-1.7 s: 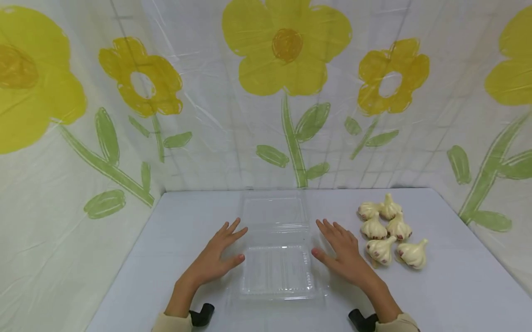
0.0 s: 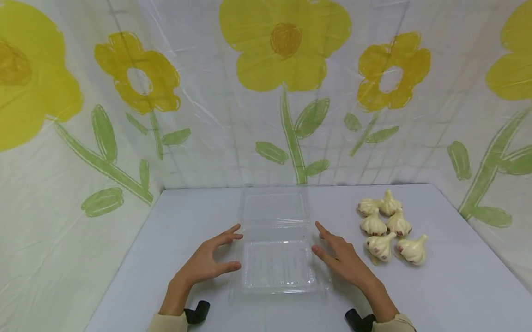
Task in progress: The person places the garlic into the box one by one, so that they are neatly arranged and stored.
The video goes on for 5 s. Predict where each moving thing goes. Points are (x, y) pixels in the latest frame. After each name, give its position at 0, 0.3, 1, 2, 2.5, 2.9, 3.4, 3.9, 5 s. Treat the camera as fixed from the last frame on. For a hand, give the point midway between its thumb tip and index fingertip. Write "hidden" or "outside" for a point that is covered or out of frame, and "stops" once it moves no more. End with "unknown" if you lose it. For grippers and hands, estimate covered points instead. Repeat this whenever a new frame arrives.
white garlic bulb: (412, 250) (412, 250) (412, 250) (412, 250) (412, 249) (411, 249) (412, 245) (414, 234) (384, 227)
right hand: (312, 235) (313, 235) (321, 229) (410, 222) (408, 240) (407, 248) (408, 245) (409, 232) (383, 228)

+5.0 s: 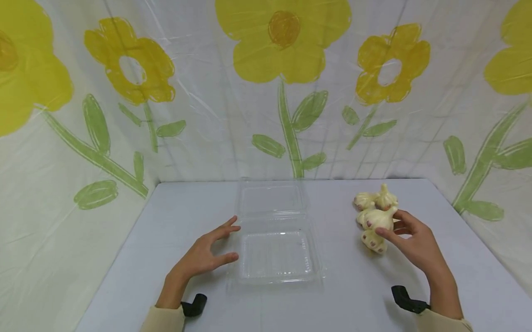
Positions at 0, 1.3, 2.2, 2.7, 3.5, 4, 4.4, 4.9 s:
white garlic bulb: (380, 221) (346, 221) (317, 228) (298, 233) (273, 235) (262, 235) (257, 232) (256, 235)
right hand: (379, 223) (347, 223) (316, 229) (297, 235) (271, 239) (259, 237) (254, 233) (253, 237)

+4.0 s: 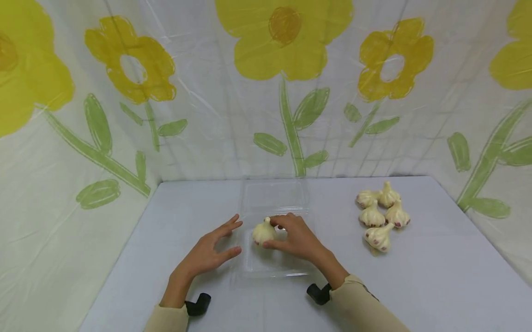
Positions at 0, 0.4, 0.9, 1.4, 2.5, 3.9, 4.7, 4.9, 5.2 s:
right hand: (261, 236) (256, 232) (255, 236) (253, 234) (261, 229) (329, 211) (366, 213) (372, 214) (379, 215)

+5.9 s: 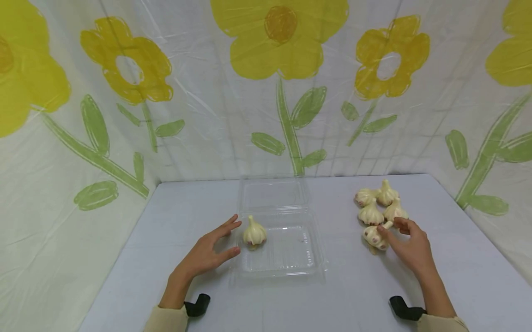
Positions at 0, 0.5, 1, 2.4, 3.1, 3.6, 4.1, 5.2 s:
white garlic bulb: (375, 236) (376, 235) (374, 234) (363, 230) (356, 230) (349, 227) (339, 225) (306, 224)
right hand: (385, 224) (378, 232) (371, 239) (362, 235) (357, 233) (351, 230) (340, 227) (307, 225)

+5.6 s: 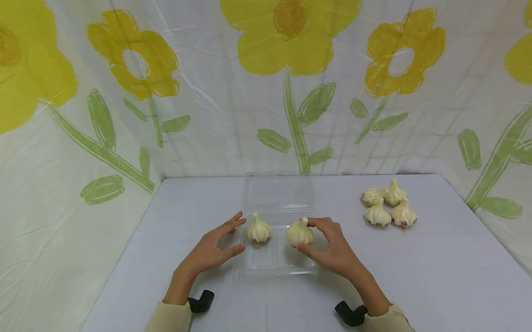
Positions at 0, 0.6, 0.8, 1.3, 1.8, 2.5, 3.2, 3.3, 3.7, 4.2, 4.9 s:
white garlic bulb: (299, 233) (290, 238) (288, 239) (275, 244) (268, 251) (262, 253) stops
right hand: (297, 235) (286, 239) (284, 240) (271, 245) (263, 251) (258, 255) (257, 256) (257, 255) (257, 255) (261, 252) (279, 245)

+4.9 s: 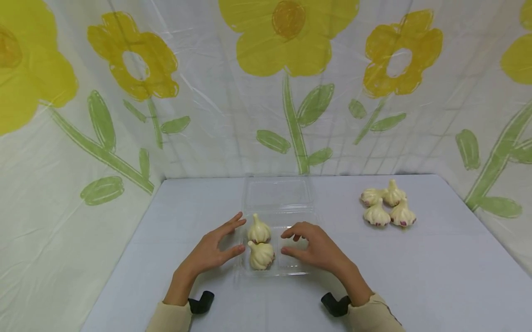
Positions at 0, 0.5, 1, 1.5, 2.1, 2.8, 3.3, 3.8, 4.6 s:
white garlic bulb: (377, 215) (377, 215) (377, 215) (377, 215) (374, 214) (374, 215) (373, 215) (372, 214) (349, 204)
right hand: (279, 245) (299, 225) (331, 209) (362, 203) (376, 207) (371, 213) (369, 214) (370, 213) (349, 205)

